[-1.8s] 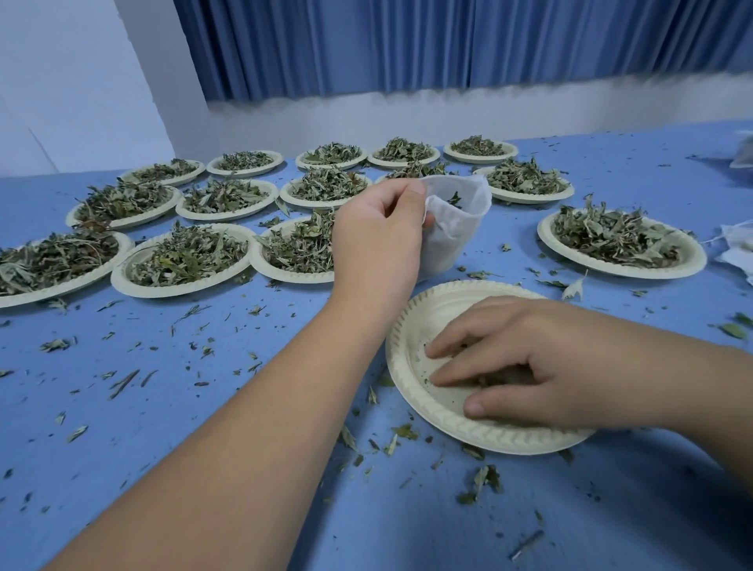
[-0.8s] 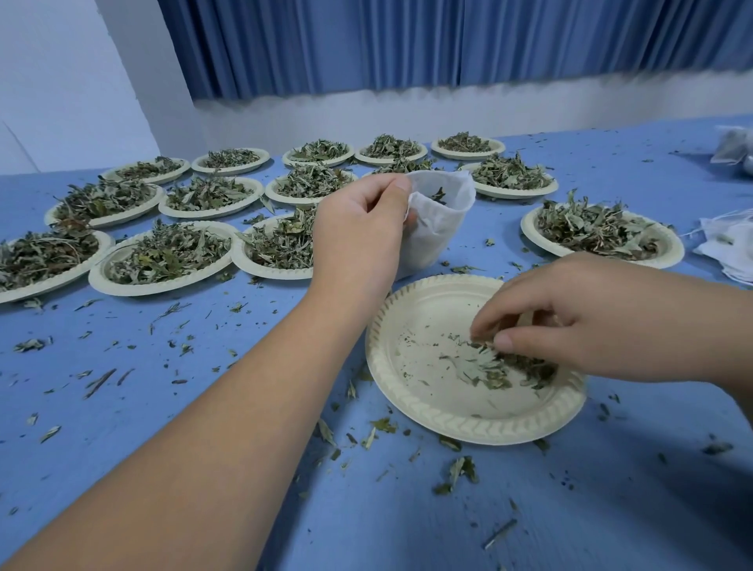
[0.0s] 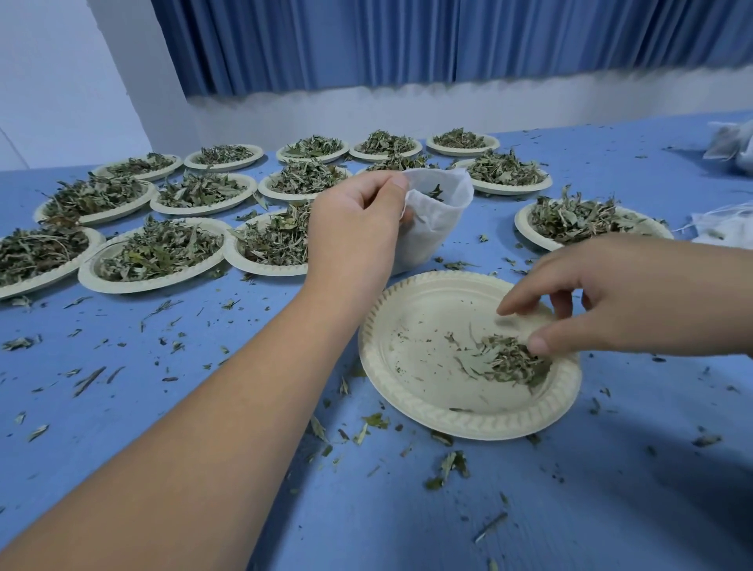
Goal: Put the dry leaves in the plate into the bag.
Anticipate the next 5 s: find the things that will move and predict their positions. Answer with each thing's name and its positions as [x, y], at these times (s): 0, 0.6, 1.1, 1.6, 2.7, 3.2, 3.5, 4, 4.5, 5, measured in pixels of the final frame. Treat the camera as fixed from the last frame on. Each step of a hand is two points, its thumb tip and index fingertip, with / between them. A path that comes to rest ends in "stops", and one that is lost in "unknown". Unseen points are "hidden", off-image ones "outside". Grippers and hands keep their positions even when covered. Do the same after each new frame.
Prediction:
white drawstring bag filled with leaves: [428, 214] [437, 217] [433, 216] [436, 217] [443, 218] [476, 235] [493, 251] [501, 251] [485, 245] [485, 245]
small bunch of dry leaves: [504, 359] [493, 360] [487, 350] [512, 363] [487, 352] [529, 224] [505, 234] [513, 239] [501, 230] [499, 234]
left hand: [396, 180]/[421, 184] [406, 185]/[433, 192] [399, 184]/[424, 192] [403, 185]/[428, 190] [409, 185]/[432, 190] [447, 198]/[468, 202] [477, 212]/[496, 215] [492, 215]/[515, 222] [476, 210]/[502, 222] [468, 206]/[495, 209]
right hand: [526, 354]/[490, 330] [498, 379]/[462, 345] [448, 364]/[455, 357] [513, 398]/[441, 365] [479, 356]/[446, 369] [524, 229]/[510, 197] [508, 247]/[489, 242] [519, 248]/[495, 233] [490, 251]/[488, 225] [503, 225]/[468, 213]

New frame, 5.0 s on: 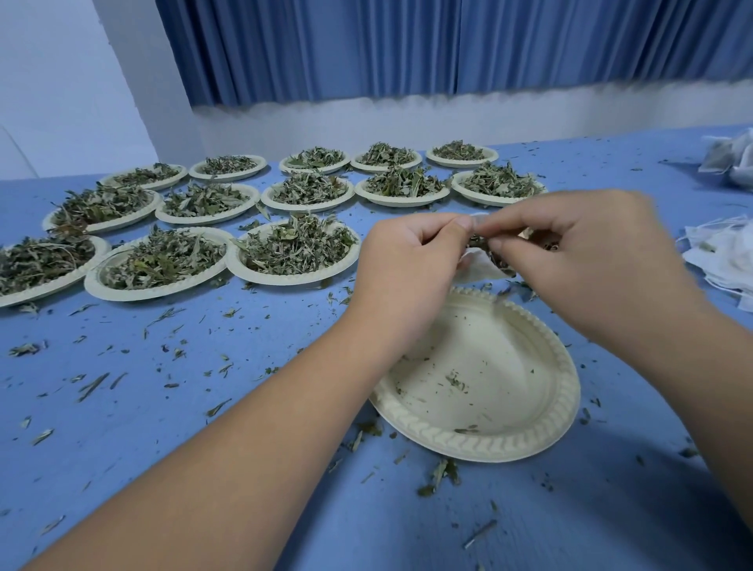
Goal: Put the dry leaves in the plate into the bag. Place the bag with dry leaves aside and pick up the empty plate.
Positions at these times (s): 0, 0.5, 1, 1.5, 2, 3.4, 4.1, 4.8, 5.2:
white drawstring bag filled with leaves: [478, 258] [469, 242] [458, 236] [460, 235] [473, 254] [522, 272] [500, 251] [519, 264] [524, 261]
small bunch of dry leaves: [489, 248] [476, 239] [467, 230] [470, 234] [484, 252] hidden hidden hidden hidden
left hand: [461, 220]/[487, 223] [444, 214]/[467, 223] [428, 207]/[453, 207] [431, 208]/[456, 225] [459, 214]/[491, 227] [524, 241]/[548, 243] [486, 228]/[518, 232] [512, 237]/[547, 244] [512, 230]/[546, 238]
right hand: [494, 239]/[460, 227] [486, 271]/[512, 236] [487, 331]/[461, 326] [479, 331]/[478, 340] [480, 242]/[511, 233] [505, 263]/[506, 260] [502, 259]/[496, 240] [498, 269]/[503, 253] [491, 253]/[499, 252]

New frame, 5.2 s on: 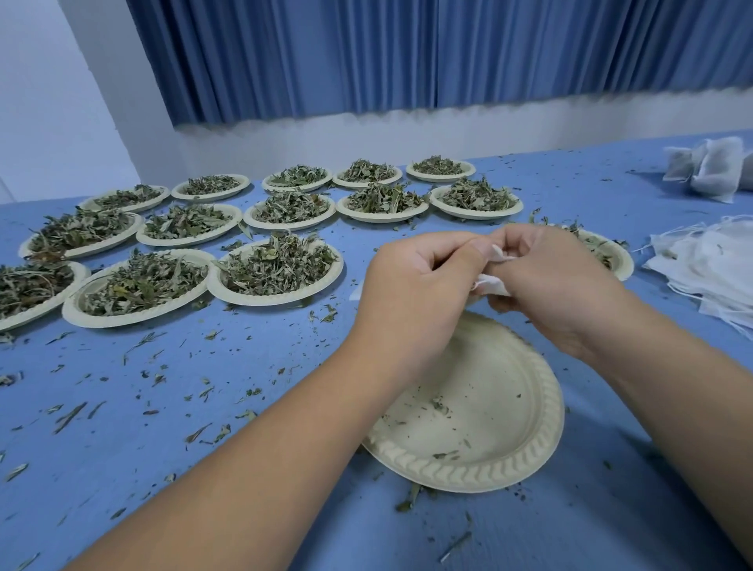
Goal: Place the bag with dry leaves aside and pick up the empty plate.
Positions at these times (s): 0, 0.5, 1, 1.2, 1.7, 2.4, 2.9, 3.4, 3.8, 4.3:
white drawstring bag filled with leaves: [488, 278] [501, 292] [459, 240] [500, 212] [743, 186] outside stops
beige paper plate: [461, 400] [461, 400] [461, 400] [461, 400] [461, 400] [461, 400] [461, 400] [439, 394] [551, 255] [613, 195]
left hand: [478, 248]/[508, 256] [508, 258]/[532, 271] [438, 192]/[468, 203] [492, 145]/[524, 158] [671, 119]/[674, 119] [678, 126]/[691, 123] [548, 208]/[573, 203] [359, 341]/[363, 315] [465, 209]/[460, 190] [452, 244]/[469, 232]
right hand: [463, 269]/[470, 268] [480, 277]/[479, 280] [449, 270]/[444, 200] [481, 247]/[482, 195] outside/[752, 182] outside [613, 224]/[611, 224] [503, 336]/[516, 354] [628, 249]/[620, 252] [651, 210]/[654, 211]

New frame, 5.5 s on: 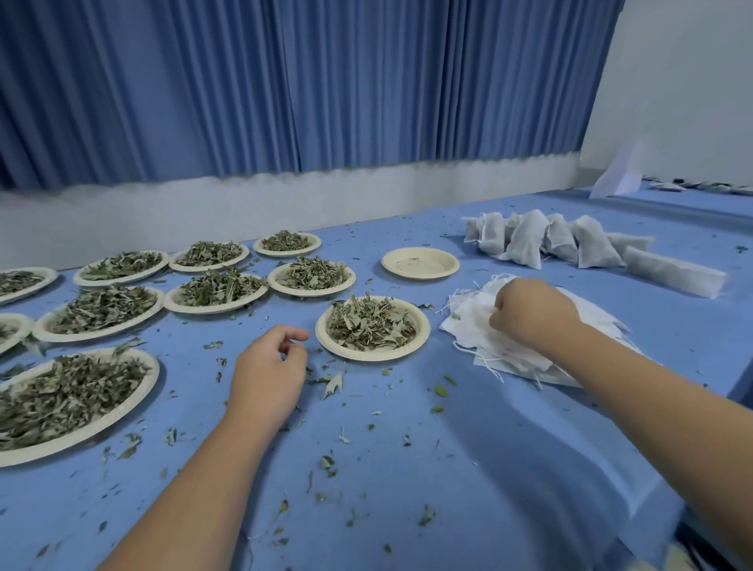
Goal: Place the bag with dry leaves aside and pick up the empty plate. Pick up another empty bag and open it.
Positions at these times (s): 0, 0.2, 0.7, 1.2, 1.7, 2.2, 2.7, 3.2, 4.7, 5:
white drawstring bag: [500, 313] [503, 284] [417, 317] [322, 405] [227, 444] [207, 436] [99, 388] [167, 397] [179, 392] [162, 428]
beige paper plate heaped with dry leaves: [372, 328] [372, 328] [372, 328] [372, 328] [372, 328] [363, 336] [303, 428] [270, 489] stops
clump of dry gray-green leaves: [362, 319] [362, 319] [362, 319] [362, 319] [362, 319] [355, 325] [291, 406] [259, 456] stops
left hand: [290, 340]/[309, 336] [291, 339]/[307, 331] [411, 262]/[397, 218] [282, 360]/[291, 373] [157, 443]/[184, 434] [143, 409]/[164, 412] outside [95, 366]/[105, 348] [168, 401]/[177, 410] [166, 399]/[175, 401]
right hand: [506, 314]/[507, 321] [511, 283]/[530, 298] [442, 301]/[436, 315] [338, 358]/[344, 378] [433, 335]/[435, 345] [411, 333]/[416, 356] [359, 382]/[356, 388] [289, 351]/[293, 363] [173, 394]/[173, 370] [146, 414]/[178, 404]

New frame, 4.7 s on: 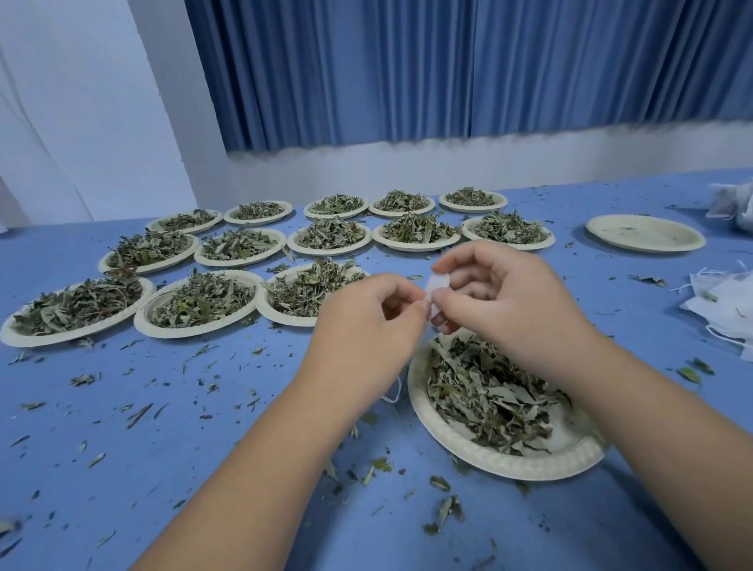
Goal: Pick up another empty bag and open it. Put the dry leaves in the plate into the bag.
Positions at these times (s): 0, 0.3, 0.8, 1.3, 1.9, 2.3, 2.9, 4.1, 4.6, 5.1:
white drawstring bag: [435, 294] [421, 320] [423, 313] [424, 318] [410, 305] [428, 293] [447, 277] [453, 312] [449, 313] [455, 313]
clump of dry gray-green leaves: [476, 374] [476, 374] [476, 374] [476, 374] [476, 374] [476, 374] [476, 374] [461, 385] [477, 351] [481, 315]
left hand: [424, 300]/[433, 309] [423, 298]/[434, 300] [397, 284]/[404, 292] [400, 309]/[406, 307] [396, 295]/[405, 293] [405, 277]/[397, 295] [429, 285]/[435, 277] [419, 301]/[433, 306] [420, 285]/[412, 302] [446, 302]/[452, 306]
right hand: [430, 295]/[435, 273] [415, 303]/[433, 304] [448, 318]/[452, 314] [443, 316]/[444, 309] [429, 315]/[436, 312] [455, 297]/[459, 293] [464, 309]/[474, 307] [462, 386]/[482, 389] [462, 355]/[462, 350] [475, 311]/[494, 325]

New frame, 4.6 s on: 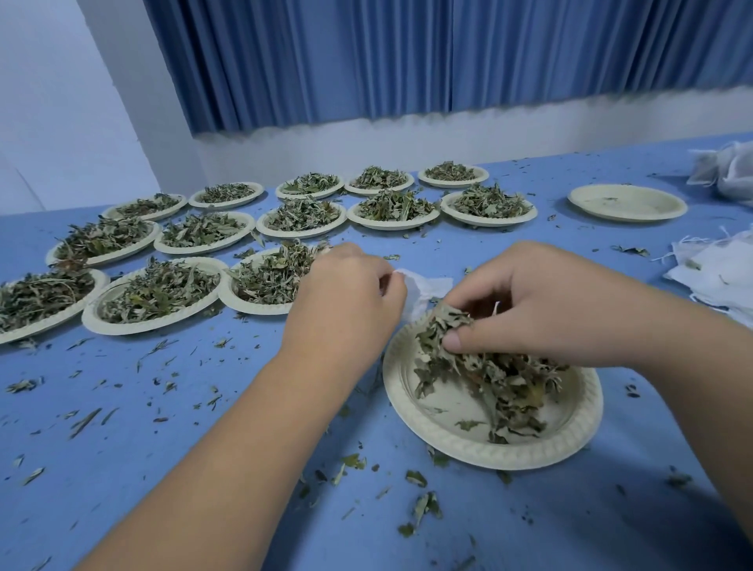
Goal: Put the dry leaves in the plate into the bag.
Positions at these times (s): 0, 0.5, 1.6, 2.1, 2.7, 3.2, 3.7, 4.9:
white drawstring bag: [424, 293] [431, 294] [408, 270] [407, 269] [405, 258] [437, 288] [430, 266] [431, 267]
clump of dry gray-green leaves: [453, 333] [458, 295] [459, 302] [461, 299] [464, 302] [467, 296] [472, 290] [455, 289]
left hand: [391, 265]/[384, 283] [420, 282]/[427, 286] [449, 293]/[467, 296] [451, 288]/[472, 284] [457, 285]/[477, 273] [431, 268]/[449, 271] [439, 276]/[458, 272] [441, 273]/[456, 278]
right hand: [435, 339]/[436, 334] [450, 290]/[471, 304] [451, 290]/[467, 315] [456, 282]/[478, 321] [461, 288]/[469, 289] [442, 322]/[432, 267] [464, 295]/[449, 282] [454, 289]/[446, 281]

